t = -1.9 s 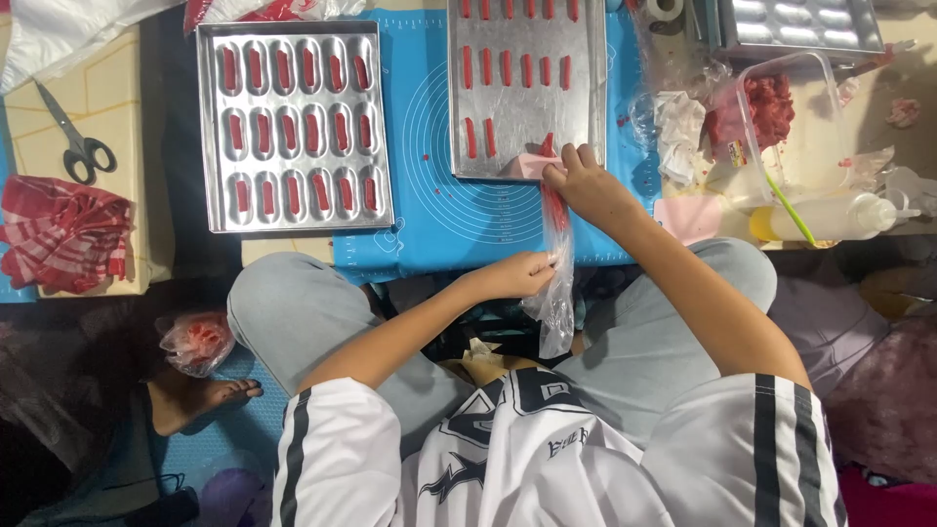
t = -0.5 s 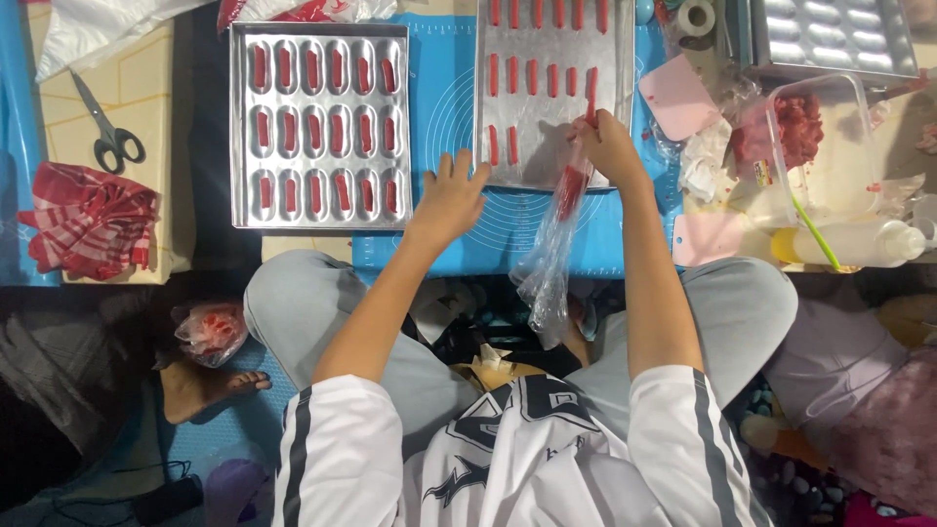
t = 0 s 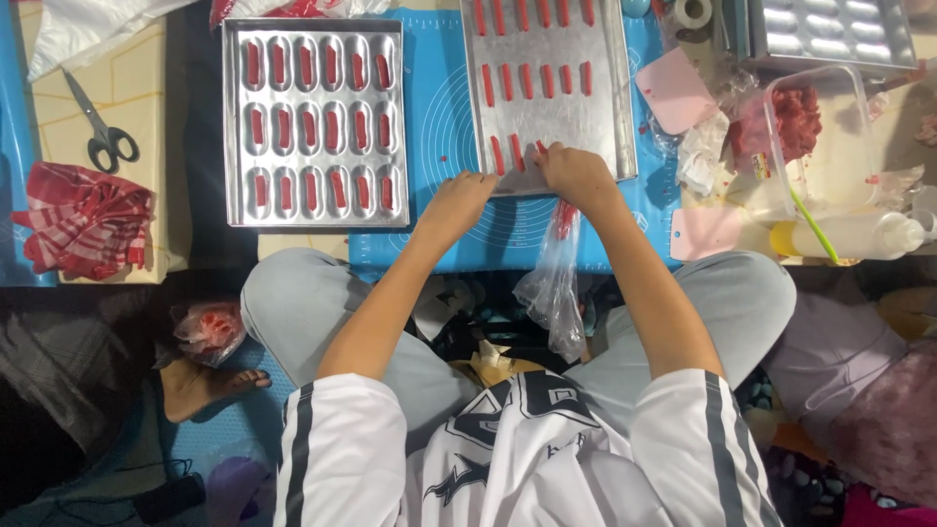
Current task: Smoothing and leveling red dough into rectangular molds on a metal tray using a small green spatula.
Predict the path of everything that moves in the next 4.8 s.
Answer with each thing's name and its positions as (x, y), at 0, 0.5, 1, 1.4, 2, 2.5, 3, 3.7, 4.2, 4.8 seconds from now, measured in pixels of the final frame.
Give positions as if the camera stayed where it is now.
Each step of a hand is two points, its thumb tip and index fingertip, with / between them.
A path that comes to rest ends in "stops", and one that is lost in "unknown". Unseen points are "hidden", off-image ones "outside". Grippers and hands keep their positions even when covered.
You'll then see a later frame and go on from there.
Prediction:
clear piping bag with red dough: (562, 228) (565, 229) (568, 230) (567, 230) (569, 231) (571, 231) (573, 233) (573, 234) (575, 234) (590, 210)
left hand: (479, 195)/(489, 191) (477, 195)/(492, 188) (477, 196)/(492, 187) (478, 197)/(492, 187) (480, 196)/(492, 187) (481, 196)/(491, 187) (480, 196)/(491, 188) (483, 193)/(490, 186) (478, 187)/(484, 183) (515, 202)/(521, 181)
right hand: (554, 171)/(552, 163) (538, 151)/(557, 160) (534, 149)/(555, 161) (537, 154)/(556, 162) (538, 158)/(557, 167) (548, 173)/(557, 169) (543, 167)/(559, 174) (542, 169)/(559, 184) (556, 171)/(575, 185) (596, 131)/(610, 130)

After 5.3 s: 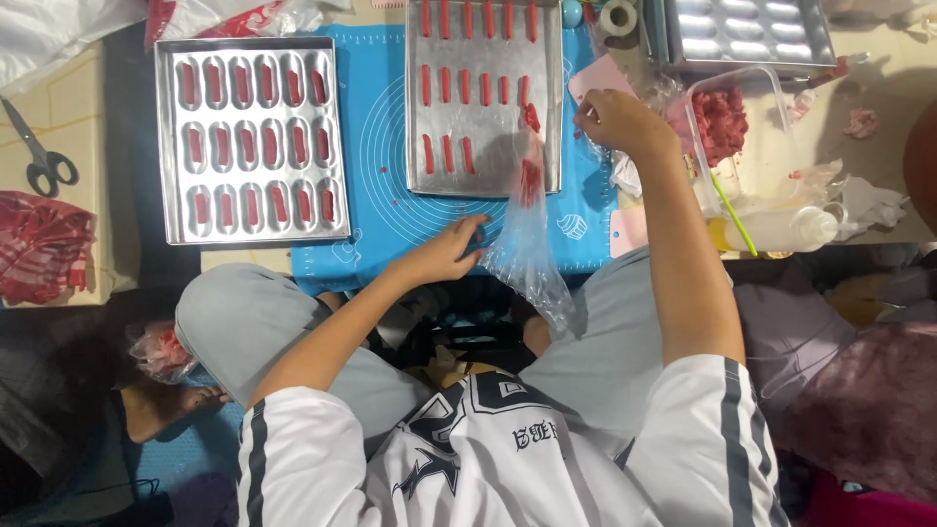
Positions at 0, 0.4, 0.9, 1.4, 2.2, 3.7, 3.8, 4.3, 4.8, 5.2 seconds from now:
clear piping bag with red dough: (527, 205) (525, 211) (500, 66) (466, 47) (486, 6) (452, 73) (460, 62) (485, 33) (514, 28) (524, 44)
left hand: (478, 254)/(486, 220) (490, 233)/(502, 231) (425, 93)/(433, 77) (461, 67)/(458, 101) (450, 36)/(457, 57) (383, 16)/outside (390, 13)/outside (382, 2)/outside (476, 82)/(465, 83) (461, 50)/(467, 67)
right hand: (584, 120)/(587, 116) (550, 191)/(530, 182) (542, 96)/(552, 83) (498, 80)/(505, 71) (507, 69)/(500, 48) (501, 120)/(495, 84) (515, 104)/(511, 73) (536, 68)/(543, 61) (567, 47)/(571, 20) (546, 58)/(538, 37)

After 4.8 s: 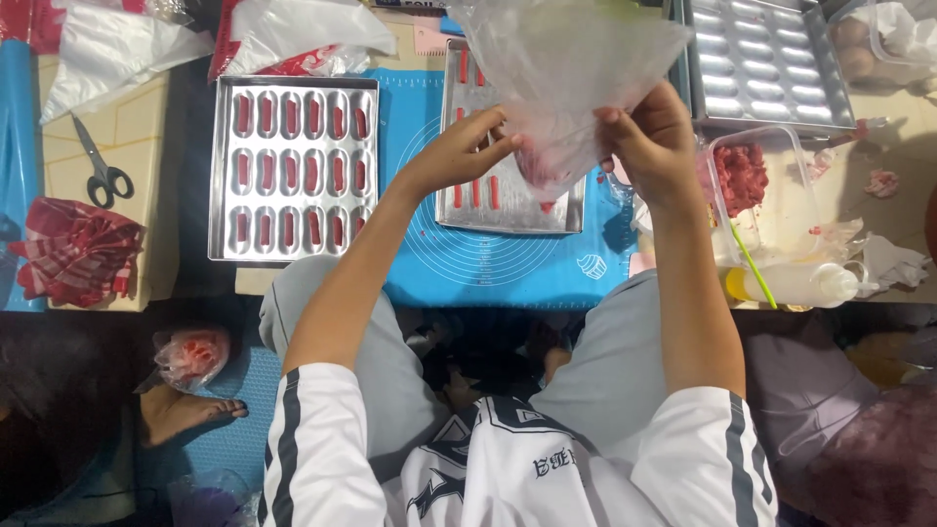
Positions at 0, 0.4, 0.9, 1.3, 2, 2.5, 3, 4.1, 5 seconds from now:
clear piping bag with red dough: (559, 95) (567, 109) (570, 129) (500, 175) (530, 165) (541, 178) (540, 181) (548, 186) (549, 184)
left hand: (519, 141)/(508, 139) (509, 113)/(512, 127) (499, 123)/(539, 146) (514, 147)/(522, 143) (532, 146)/(546, 133) (555, 173)/(551, 176) (560, 178)/(558, 186) (559, 189)/(563, 196) (557, 184)/(566, 191)
right hand: (610, 116)/(615, 92) (586, 121)/(581, 104) (624, 112)/(615, 80) (498, 214)/(514, 213) (538, 141)/(531, 126) (540, 112)/(524, 132) (555, 104)/(537, 143) (571, 101)/(572, 137) (599, 87)/(562, 119)

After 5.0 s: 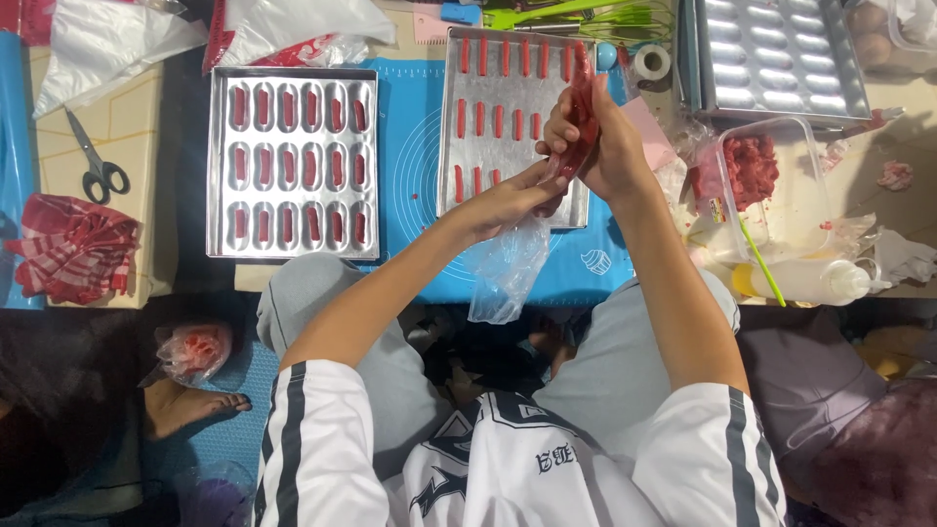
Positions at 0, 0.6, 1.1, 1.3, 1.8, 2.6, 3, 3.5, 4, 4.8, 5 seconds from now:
clear piping bag with red dough: (553, 179) (555, 183) (557, 180) (557, 181) (558, 189) (547, 204) (552, 181) (533, 170) (514, 172) (556, 239) (561, 240)
pink plastic dough scraper: (647, 135) (647, 135) (647, 135) (647, 135) (647, 135) (647, 135) (647, 135) (647, 135) (647, 135) (611, 143) (613, 136)
left hand: (562, 178)/(571, 185) (562, 188)/(577, 180) (560, 189)/(574, 173) (560, 192)/(574, 171) (557, 201)/(568, 194) (554, 211)/(551, 214) (560, 181)/(560, 192) (538, 150)/(538, 184) (536, 156)/(538, 163) (563, 246)/(581, 217) (568, 249)/(574, 247)
right hand: (607, 78)/(568, 112) (605, 83)/(579, 103) (610, 85)/(581, 98) (621, 81)/(598, 91) (633, 97)/(620, 89) (810, 162)/(800, 152) (603, 149)/(591, 135) (586, 113)/(519, 126) (580, 185)/(591, 162) (604, 141)/(629, 103) (612, 131)/(619, 106)

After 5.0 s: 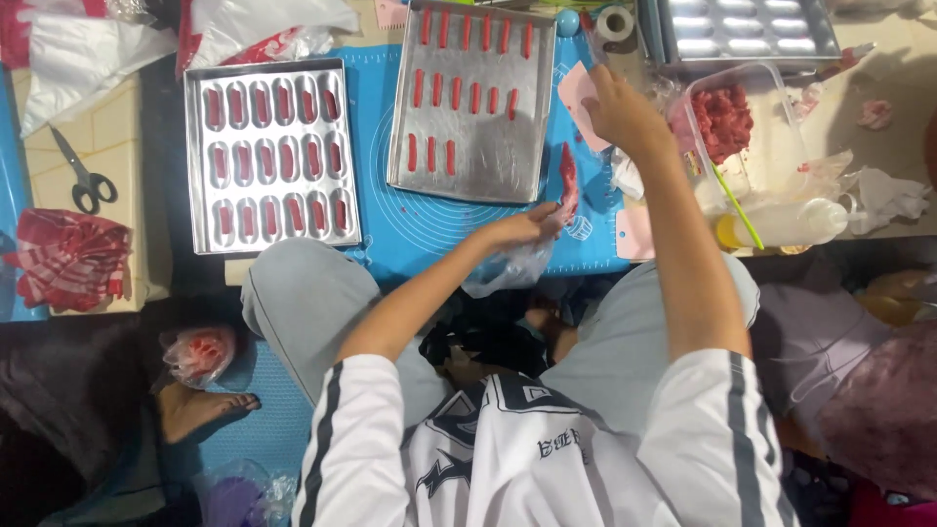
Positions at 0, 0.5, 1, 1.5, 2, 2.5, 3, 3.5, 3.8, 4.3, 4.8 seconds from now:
clear piping bag with red dough: (550, 220) (547, 220) (555, 210) (558, 193) (564, 202) (567, 202) (569, 199) (565, 207) (562, 218) stops
pink plastic dough scraper: (584, 105) (568, 163) (563, 208) (559, 205) (566, 203) (554, 210) (553, 196) stops
left hand: (558, 227)/(565, 225) (547, 233)/(545, 238) (559, 228)/(548, 232) (564, 232)/(558, 240) (575, 232)/(562, 229) (567, 232)/(566, 241) (566, 237)/(564, 237) (564, 241)/(562, 237) (562, 252)/(562, 245) (553, 260)/(556, 250) (555, 266)/(548, 254)
right hand: (592, 103)/(597, 76) (580, 171)/(586, 163) (581, 214)/(575, 205) (572, 216)/(564, 205) (588, 211)/(576, 196) (579, 223)/(566, 209) (568, 210)/(562, 201) (569, 201)/(562, 193) (569, 204)/(562, 198) (567, 204)/(559, 197) (574, 203)/(567, 195)

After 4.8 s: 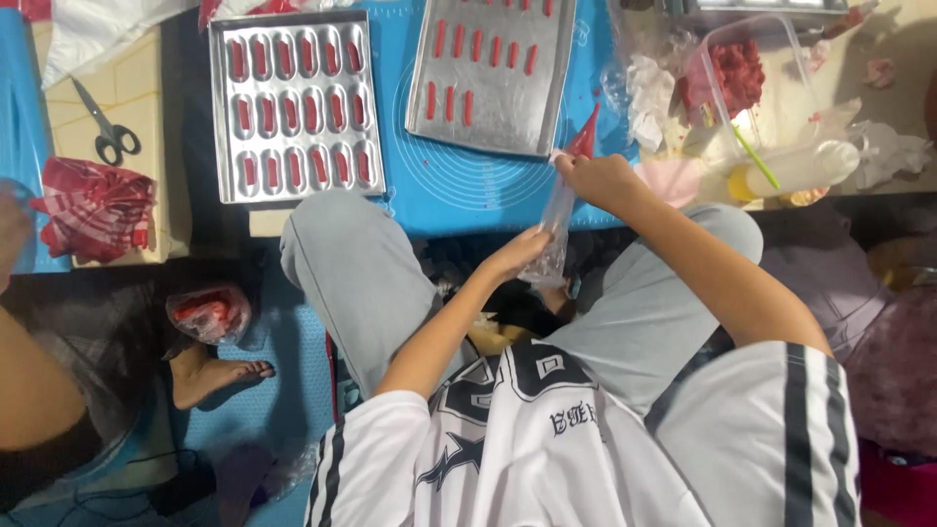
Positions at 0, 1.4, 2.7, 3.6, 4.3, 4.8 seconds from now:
clear piping bag with red dough: (562, 190) (605, 194) (565, 195) (581, 182) stops
pink plastic dough scraper: (559, 157) (592, 51) stops
flat metal tray with red dough strips: (490, 57) (475, 42) (472, 55) stops
left hand: (560, 233)/(553, 223) (397, 70)/(411, 49) (403, 96)/(417, 103) (421, 121)/(436, 110) (423, 133)/(438, 114) (424, 137)/(438, 112)
right hand: (580, 172)/(573, 164) (546, 148)/(545, 118) (531, 141)/(536, 138) (515, 124)/(538, 116) (511, 118)/(540, 122) (511, 118)/(539, 127)

